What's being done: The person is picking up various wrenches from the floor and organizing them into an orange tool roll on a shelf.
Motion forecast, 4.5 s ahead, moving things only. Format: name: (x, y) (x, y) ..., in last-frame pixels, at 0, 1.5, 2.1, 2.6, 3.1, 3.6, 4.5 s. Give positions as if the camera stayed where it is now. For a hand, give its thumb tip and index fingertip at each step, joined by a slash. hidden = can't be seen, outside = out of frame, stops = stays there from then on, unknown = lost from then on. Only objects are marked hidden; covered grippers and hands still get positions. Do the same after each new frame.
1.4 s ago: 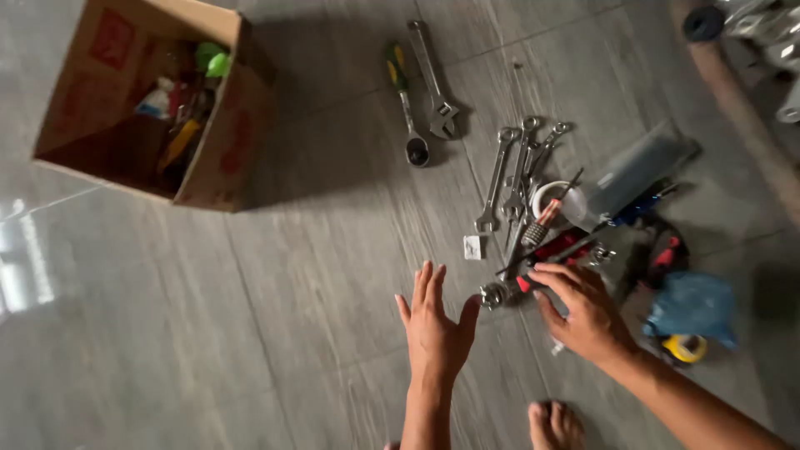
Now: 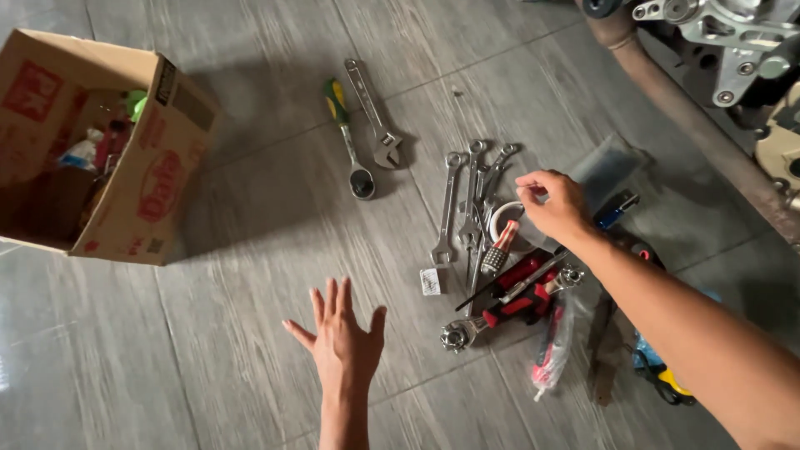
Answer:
small silver open-end wrench: hidden hidden (448, 224) (421, 338) (387, 346) (349, 348) (350, 353)
small dark open-end wrench: hidden hidden (458, 216) (427, 322) (403, 333) (359, 331) (360, 336)
left hand: (381, 307)/(341, 274) (380, 320)/(344, 288) (379, 323)/(344, 292) (336, 297)/(437, 290) (300, 322)/(395, 302) (258, 338)/(351, 299) (267, 341)/(352, 305)
right hand: (523, 189)/(522, 180) (458, 201)/(474, 182) (454, 194)/(457, 180) (407, 301)/(406, 280) (413, 305)/(402, 275) (519, 190)/(516, 187) (453, 194)/(469, 203)

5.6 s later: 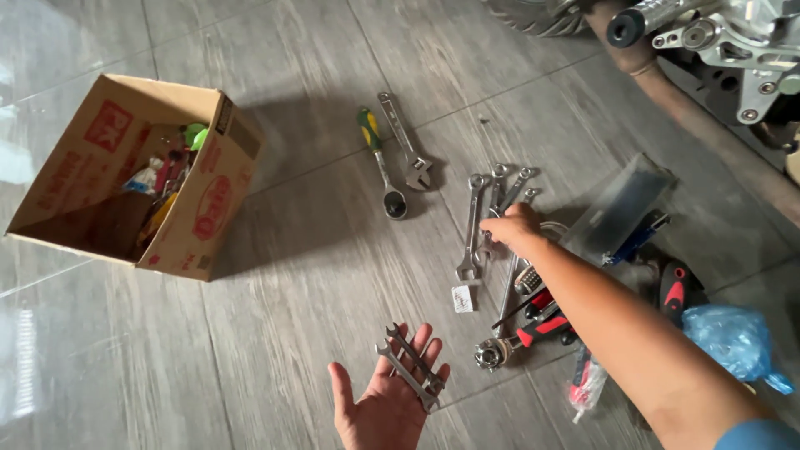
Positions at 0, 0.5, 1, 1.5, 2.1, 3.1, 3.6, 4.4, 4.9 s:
small silver open-end wrench: (406, 374) (409, 385) (397, 394) (347, 432) hidden hidden hidden hidden hidden
small dark open-end wrench: (415, 357) (416, 365) (406, 375) (356, 409) hidden hidden hidden hidden hidden
long silver combination wrench: (494, 212) (485, 231) (454, 289) outside hidden hidden hidden hidden hidden
medium silver combination wrench: hidden hidden (506, 273) (458, 373) outside hidden hidden hidden hidden
left hand: (327, 365)/(405, 326) (328, 373)/(405, 332) (318, 383)/(394, 342) (256, 433)/(340, 374) unknown
right hand: (479, 225)/(496, 228) (481, 238)/(495, 230) (498, 257)/(487, 255) (448, 351)/(422, 319) outside unknown

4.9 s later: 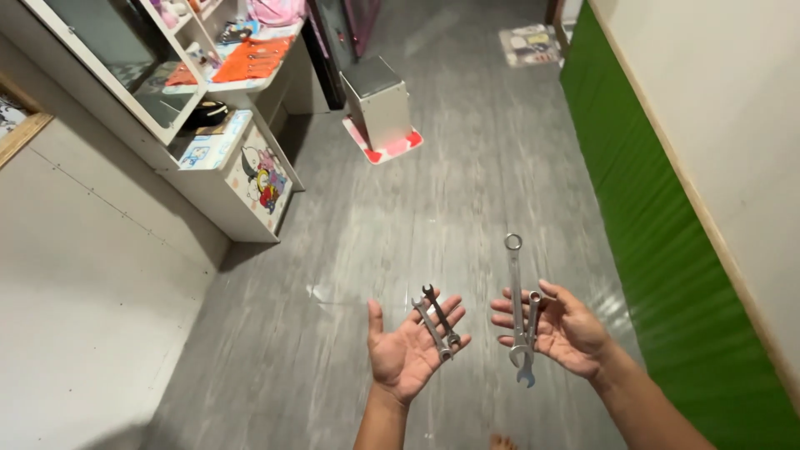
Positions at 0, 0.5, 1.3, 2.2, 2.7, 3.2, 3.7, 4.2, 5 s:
small silver open-end wrench: (431, 329) (463, 223) (467, 68) (408, 2) outside outside outside (316, 4) outside
small dark open-end wrench: (441, 315) (468, 211) (473, 62) outside outside outside outside (316, 3) outside
long silver combination wrench: (516, 299) (529, 187) (522, 63) outside outside outside outside (311, 24) (294, 21)
medium silver combination wrench: (530, 339) (566, 162) (539, 3) outside outside outside outside outside outside
left hand: (367, 300)/(438, 289) (408, 210)/(460, 196) (429, 51)/(468, 53) outside outside outside outside (297, 8)/(308, 2) (323, 5)/outside
right hand: (546, 282)/(505, 293) (554, 166)/(518, 186) (542, 48)/(515, 67) outside outside outside outside (309, 19)/(308, 26) (295, 17)/(295, 27)

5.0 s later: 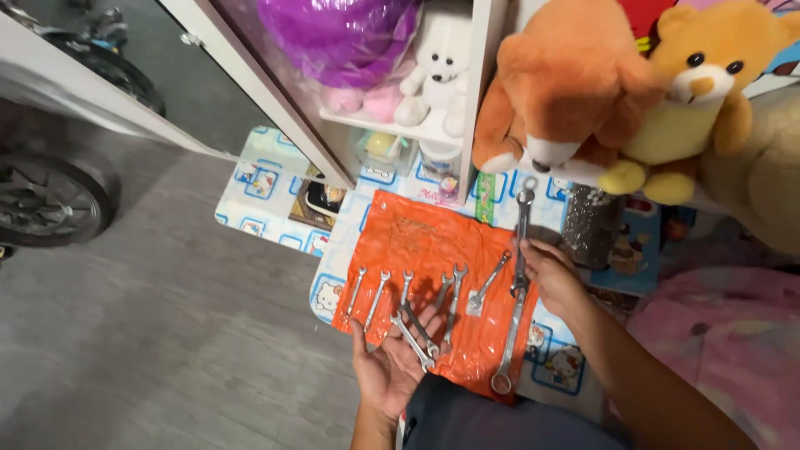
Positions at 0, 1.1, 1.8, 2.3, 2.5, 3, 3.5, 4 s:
small silver open-end wrench: (412, 341) (421, 360) (435, 397) (459, 417) (463, 419) (472, 433) (488, 437) hidden
small dark open-end wrench: (420, 329) (426, 343) (434, 383) (462, 407) (465, 409) (475, 423) (489, 427) hidden
long silver combination wrench: (522, 238) (511, 289) (541, 307) (514, 403) (522, 403) (548, 395) (545, 371) (570, 276)
left hand: (350, 320)/(414, 305) (344, 344)/(418, 310) (419, 371)/(427, 359) (461, 389)/(459, 376) (473, 396)/(466, 383) (486, 411)/(476, 402) (500, 417)/(491, 408) (479, 342)/(469, 328)
right hand: (524, 242)/(513, 240) (531, 291)/(505, 288) (571, 326)/(552, 314) (543, 404)/(526, 399) (551, 402)/(532, 397) (595, 386)/(585, 385) (573, 340)/(567, 332) (603, 258)/(607, 252)

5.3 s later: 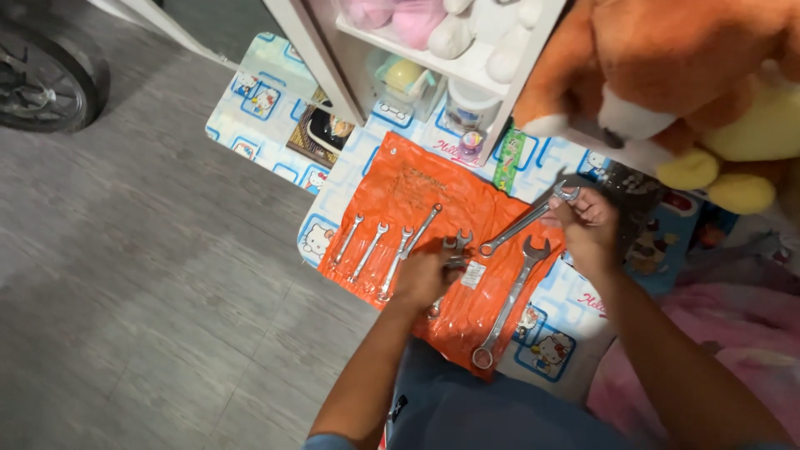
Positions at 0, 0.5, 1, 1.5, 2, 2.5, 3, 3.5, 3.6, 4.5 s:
small dark open-end wrench: (456, 261) (481, 262) (480, 264) (477, 264) (475, 268) (455, 269) (451, 267) (452, 266) (453, 265) (393, 279)
long silver combination wrench: (528, 220) (533, 223) (533, 225) (517, 229) (497, 246) (480, 274) (470, 291) (465, 302) (466, 302) (454, 309)
left hand: (455, 270)/(451, 260) (472, 274)/(485, 260) (470, 280)/(482, 257) (462, 280)/(469, 268) (463, 281)/(467, 275) (463, 296)/(457, 272) (452, 285)/(451, 262) (456, 284)/(451, 266) (457, 283)/(453, 264) (418, 294)/(391, 277)
right hand: (554, 200)/(556, 197) (560, 201)/(564, 197) (558, 204)/(561, 200) (541, 207)/(541, 202) (512, 224)/(512, 218) (500, 236)/(505, 223) (492, 255)/(499, 244) (487, 268)/(491, 257) (488, 270)/(486, 265) (465, 254)/(464, 247)

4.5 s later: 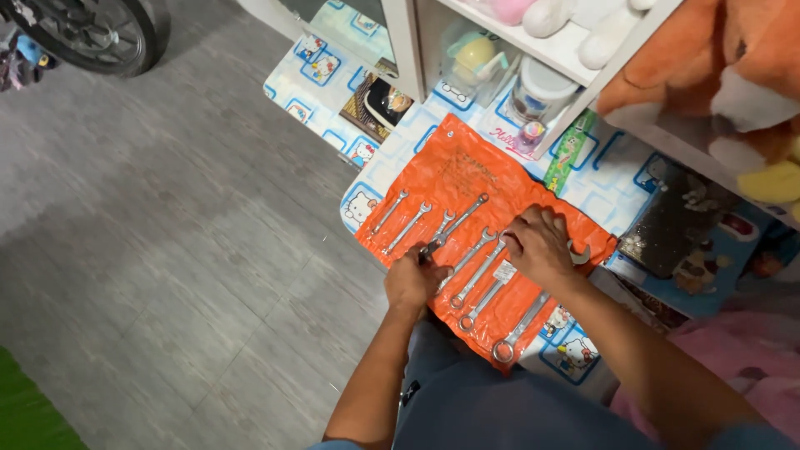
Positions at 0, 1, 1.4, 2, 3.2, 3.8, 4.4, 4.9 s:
small silver open-end wrench: hidden hidden (421, 278) (410, 251) (475, 249) (469, 176) (477, 186) (477, 186)
small dark open-end wrench: (428, 252) (408, 252) (419, 253) (417, 224) (477, 241) (469, 169) stops
medium silver combination wrench: (461, 219) (461, 219) (461, 219) (461, 219) (461, 219) (461, 219) (468, 217) (486, 238)
left hand: (451, 272)/(425, 251) (429, 256)/(413, 261) (408, 241)/(427, 248) (377, 213)/(431, 195) (459, 260)/(461, 251) (426, 261)/(423, 252) (448, 232)/(446, 230) (460, 269)/(461, 264)
right hand: (506, 241)/(507, 233) (499, 250)/(489, 237) (503, 239)/(501, 220) (475, 263)/(469, 255) (503, 259)/(499, 260) (492, 188)/(493, 185) (526, 238)/(529, 222) (530, 228)/(513, 224)

